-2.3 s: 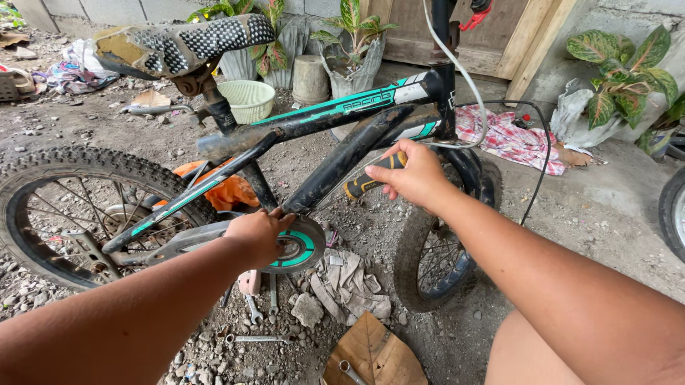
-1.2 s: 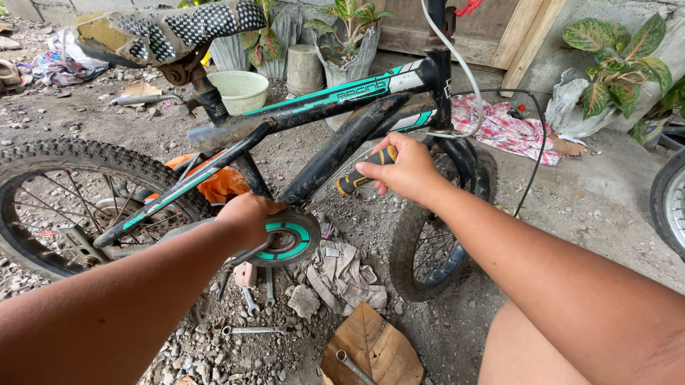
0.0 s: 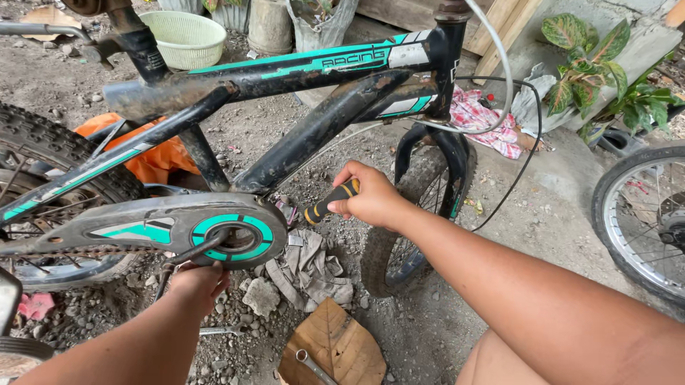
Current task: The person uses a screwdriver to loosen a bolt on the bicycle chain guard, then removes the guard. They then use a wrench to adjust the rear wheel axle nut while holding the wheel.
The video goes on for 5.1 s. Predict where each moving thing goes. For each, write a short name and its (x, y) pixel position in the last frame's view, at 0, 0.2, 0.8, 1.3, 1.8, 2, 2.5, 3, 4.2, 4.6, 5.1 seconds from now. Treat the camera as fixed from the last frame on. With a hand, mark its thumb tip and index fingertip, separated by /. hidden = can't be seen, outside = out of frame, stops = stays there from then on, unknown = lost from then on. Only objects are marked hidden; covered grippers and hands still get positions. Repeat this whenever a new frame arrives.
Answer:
black and yellow screwdriver: (324, 206) (331, 207) (364, 221) (365, 262) (291, 296) (243, 301) (207, 315) (215, 327) (235, 317) (245, 300) (239, 282)
gray rag: (309, 272) (309, 272) (309, 272) (309, 272) (309, 272) (309, 272) (309, 272) (309, 272) (302, 258) (340, 244) (390, 208)
left hand: (222, 262)/(217, 260) (226, 265)/(224, 263) (254, 265)/(251, 265) (251, 264)/(254, 269) (276, 326)/(266, 313) (228, 336)/(214, 331) (200, 355)/(185, 356) (209, 367)/(195, 365) (239, 355)/(223, 360) (246, 339)/(235, 341) (243, 319)/(234, 327)
right hand: (332, 208)/(337, 188) (337, 209)/(343, 189) (367, 224)/(372, 205) (365, 258)/(370, 243) (311, 271)/(301, 288) (313, 294)/(320, 290) (298, 307)/(299, 296) (306, 297)/(325, 274) (305, 250)/(313, 243) (330, 209)/(336, 196) (378, 149)/(393, 136)

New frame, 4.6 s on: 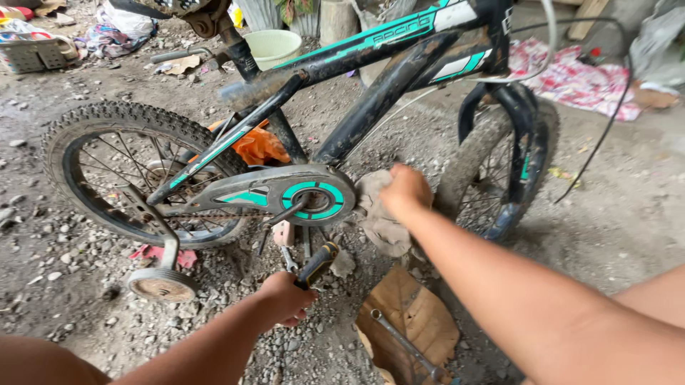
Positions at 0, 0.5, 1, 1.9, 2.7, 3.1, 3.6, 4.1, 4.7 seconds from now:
black and yellow screwdriver: (315, 266) (310, 251) (327, 272) (347, 320) (396, 262) (408, 230) (384, 228) (393, 239) (408, 208)
gray rag: (383, 214) (427, 177) (399, 181) (401, 191) stops
black and teal bicycle: (337, 139) (337, 139) (337, 139) (337, 139) (337, 139) (368, 151) (366, 134) (350, 115) (336, 116)
black and teal chain guard: (274, 194) (274, 194) (274, 194) (274, 194) (307, 210) (313, 204) (313, 185) (292, 170) (267, 176)
left hand: (316, 297)/(308, 299) (313, 281)/(307, 287) (327, 304)/(318, 302) (330, 337)/(331, 326) (283, 206)/(278, 163) (280, 207)/(280, 164) (276, 198)/(285, 162) (293, 183)/(291, 156) (256, 189)/(250, 155)
right hand: (386, 190)/(391, 178) (428, 132)/(445, 117) (417, 160)/(428, 140) (371, 336)/(358, 302) (408, 274)/(422, 270) (424, 243)/(440, 234) (395, 237)/(416, 232) (412, 251)/(426, 236) (418, 221)/(434, 219)

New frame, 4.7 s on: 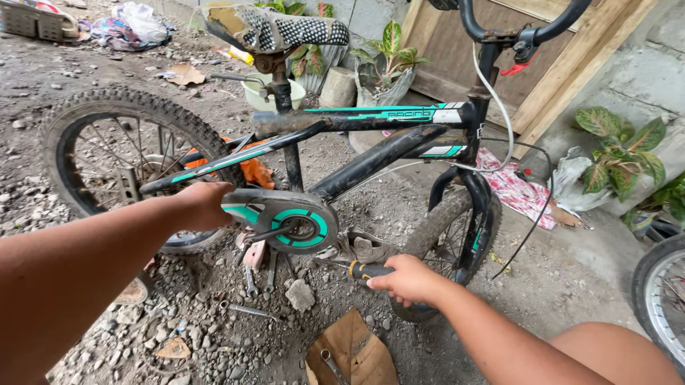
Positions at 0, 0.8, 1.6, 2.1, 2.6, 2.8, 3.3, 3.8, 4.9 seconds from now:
black and yellow screwdriver: (364, 272) (399, 226) (363, 238) (393, 219) (393, 215) (392, 213) (384, 211) stops
black and teal chain guard: (268, 217) (275, 218) (287, 223) (284, 225) (282, 227) (284, 224) (287, 223) (286, 223) (266, 215)
left hand: (228, 221)/(231, 188) (253, 233)/(260, 194) (277, 225)/(294, 189) (284, 214)/(291, 192) (275, 205)/(291, 195) (275, 208)/(289, 193) (269, 212)/(288, 192) (269, 211)/(288, 191) (267, 207)/(277, 189)
right hand: (370, 285)/(384, 286) (396, 237)/(407, 240) (362, 249)/(372, 250) (401, 235)/(404, 225) (402, 232)/(405, 211) (402, 231)/(405, 205) (392, 229)/(394, 202) stops

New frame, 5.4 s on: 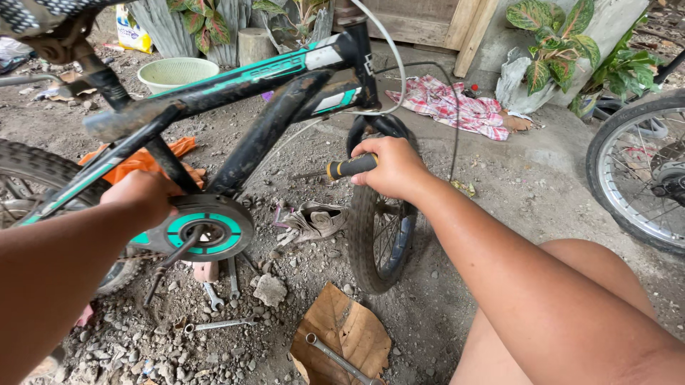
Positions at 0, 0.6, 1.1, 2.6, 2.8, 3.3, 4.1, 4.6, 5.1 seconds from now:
black and yellow screwdriver: (344, 168) (367, 169) (369, 174) (328, 181) (280, 164) (257, 160) (252, 168) stops
black and teal bicycle: (238, 160) (249, 161) (250, 164) (228, 171) (220, 172) (212, 171) (217, 169) stops
black and teal chain guard: (177, 227) (170, 228) (174, 231) (172, 237) (166, 243) (168, 243) (170, 243) (169, 242) (172, 237)
left hand: (173, 213)/(181, 194) (175, 217)/(181, 197) (178, 219)/(181, 198) (180, 224)/(184, 202) (186, 223)/(185, 200) (181, 220)/(186, 202) stops
right hand: (354, 184)/(354, 156) (374, 182)/(378, 160) (375, 187)/(382, 165) (326, 169)/(343, 167) (289, 146)/(303, 147) (263, 141)/(280, 144) (259, 149)/(276, 156) (260, 149)/(275, 152) (260, 160)/(270, 146)

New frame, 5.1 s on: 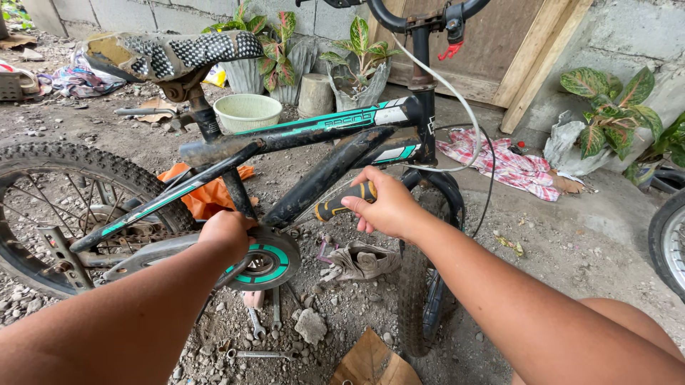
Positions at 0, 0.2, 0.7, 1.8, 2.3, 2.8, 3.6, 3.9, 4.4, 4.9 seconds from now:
black and teal chain guard: (244, 260) (244, 259) (247, 261) (248, 261) (253, 261) (255, 262) (257, 261) stops
left hand: (252, 242)/(256, 226) (252, 243)/(257, 226) (254, 244)/(257, 228) (256, 243)/(260, 227) (260, 243)/(264, 228) (261, 244)/(266, 228) (263, 245)/(266, 228) (263, 245)/(267, 228) (264, 245)/(268, 229) (286, 242)/(278, 223)
right hand: (345, 203)/(353, 191) (358, 208)/(354, 198) (340, 204)/(351, 186) (335, 195)/(350, 186) (356, 207)/(348, 175) (350, 200)/(348, 181) (359, 212)/(343, 202) (350, 185)/(367, 187) (353, 195)/(372, 166) (365, 219)/(356, 192)

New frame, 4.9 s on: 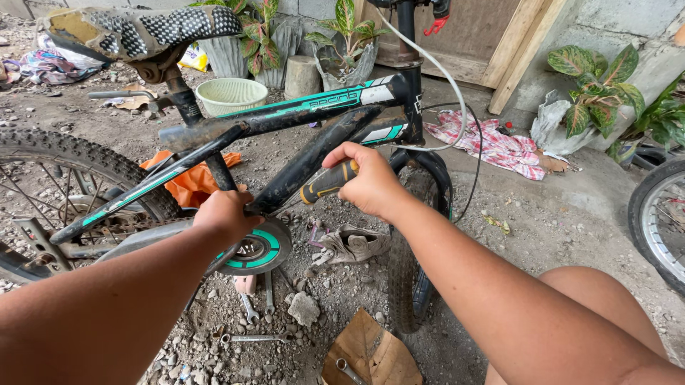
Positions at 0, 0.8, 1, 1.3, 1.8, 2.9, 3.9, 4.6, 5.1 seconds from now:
left hand: (260, 224)/(251, 204) (265, 223)/(269, 212) (265, 221)/(269, 211) (264, 219)/(269, 210) (264, 218)/(270, 211) (263, 219)/(267, 210) (263, 218)/(266, 211) (265, 216)/(268, 213) (265, 214)/(263, 210)
right hand: (339, 196)/(329, 167) (334, 167)/(355, 152) (331, 182)/(341, 171) (337, 182)/(322, 141) (326, 188)/(319, 164) (340, 186)/(326, 175) (338, 175)/(347, 162) (341, 168)/(350, 166) (349, 180)/(354, 161)

